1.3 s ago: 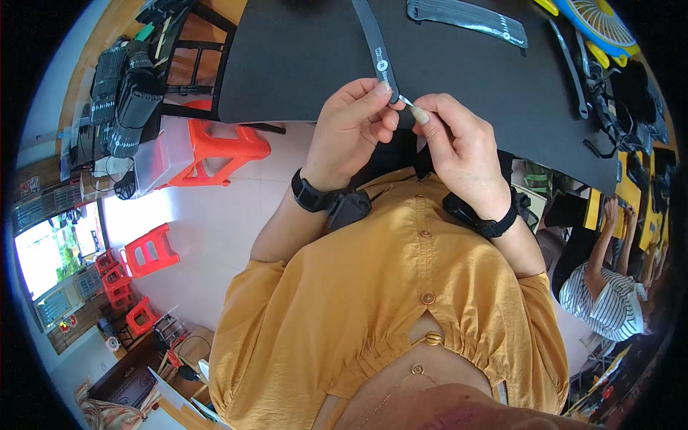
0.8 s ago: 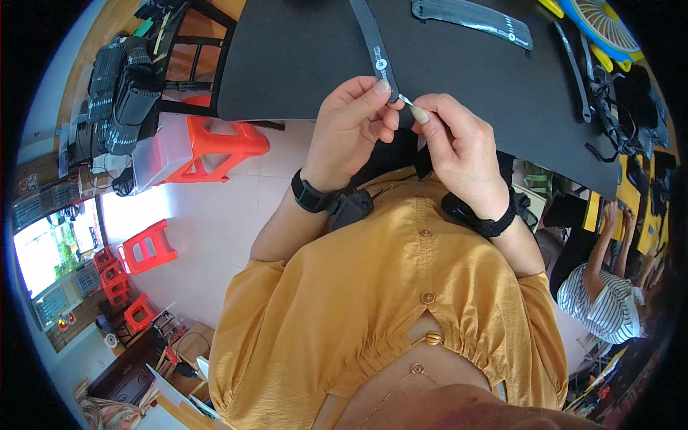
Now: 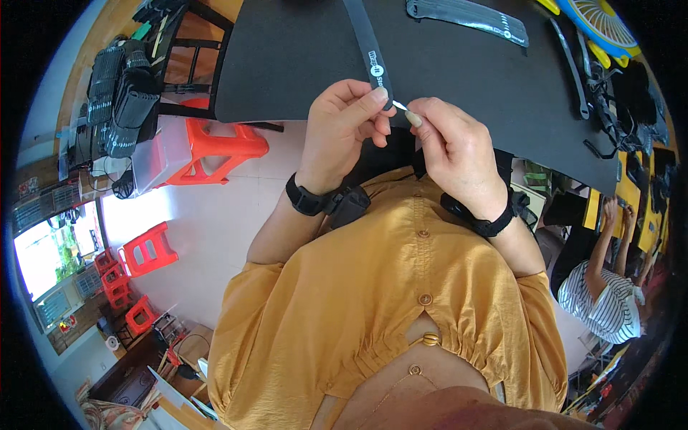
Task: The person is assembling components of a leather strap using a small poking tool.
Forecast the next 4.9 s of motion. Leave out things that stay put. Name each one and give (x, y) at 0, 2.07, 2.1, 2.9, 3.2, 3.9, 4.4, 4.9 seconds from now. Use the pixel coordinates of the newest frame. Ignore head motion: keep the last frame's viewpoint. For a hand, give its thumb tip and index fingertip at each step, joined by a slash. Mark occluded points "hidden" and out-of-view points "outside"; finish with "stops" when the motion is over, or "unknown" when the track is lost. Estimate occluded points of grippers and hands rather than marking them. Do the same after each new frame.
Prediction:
dark strap with white logo: (371, 52) (353, 73) (353, 73) (358, 70) (364, 70) (370, 92) (409, 71) (418, 78)
yellow-handled poking tool: (405, 110) (379, 113) (379, 113) (385, 108) (388, 105) (383, 97) (387, 94) (389, 100)
left hand: (377, 91)/(379, 94) (359, 108)/(368, 117) (362, 109)/(369, 117) (363, 100)/(360, 93) (364, 99)/(366, 92) (362, 92)/(360, 84) (367, 95)/(363, 84) (367, 96)/(363, 86)
right hand: (421, 121)/(415, 113) (393, 121)/(370, 103) (393, 120)/(372, 103) (393, 114)/(376, 101) (396, 112)/(379, 98) (391, 104)/(375, 100) (397, 101)/(385, 85) (402, 106)/(389, 88)

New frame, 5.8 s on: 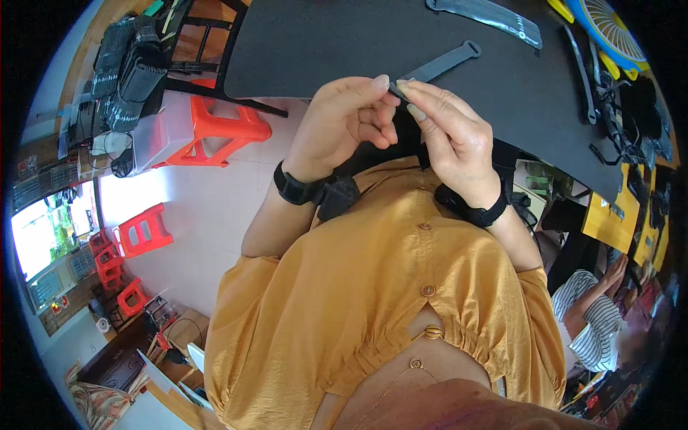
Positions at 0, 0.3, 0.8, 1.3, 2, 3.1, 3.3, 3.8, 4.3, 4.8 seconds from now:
dark strap with white logo: (428, 72) (423, 76) (420, 70) (424, 64) (436, 74) (453, 65) (448, 61) (448, 62) (447, 61) (435, 60)
yellow-handled poking tool: hidden hidden (405, 95) (423, 113) (411, 101) (445, 98) (445, 101) (443, 107) (443, 101) (437, 103)
left hand: (374, 79)/(390, 98) (373, 94)/(385, 112) (373, 84)/(385, 93) (391, 85)/(385, 68) (390, 90)/(388, 73) (401, 94)/(398, 78) (403, 91)/(386, 88) (395, 84)/(401, 97) (402, 88)/(395, 97) (397, 96)/(393, 104)
right hand: (421, 110)/(407, 89) (417, 119)/(404, 101) (411, 107)/(398, 90) (419, 96)/(403, 79) (413, 102)/(404, 85) (413, 87)/(406, 86) (418, 84)/(414, 80) (416, 87)/(415, 83) (424, 76)/(413, 80) (408, 85)/(401, 91)

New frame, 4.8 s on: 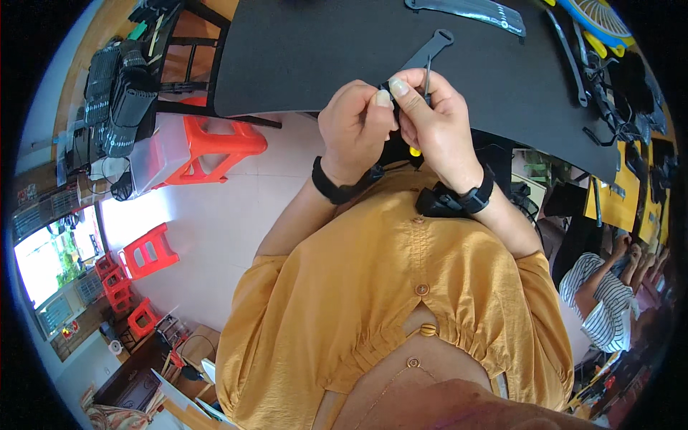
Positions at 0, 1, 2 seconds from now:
dark strap with white logo: (420, 60) (395, 53) (365, 11)
yellow-handled poking tool: (426, 103) (436, 113) (540, 92)
left hand: (386, 100)/(383, 109) (388, 103)/(397, 110) (425, 62)/(433, 47)
right hand: (396, 88)/(389, 95) (400, 103)/(396, 81) (552, 64)/(521, 55)

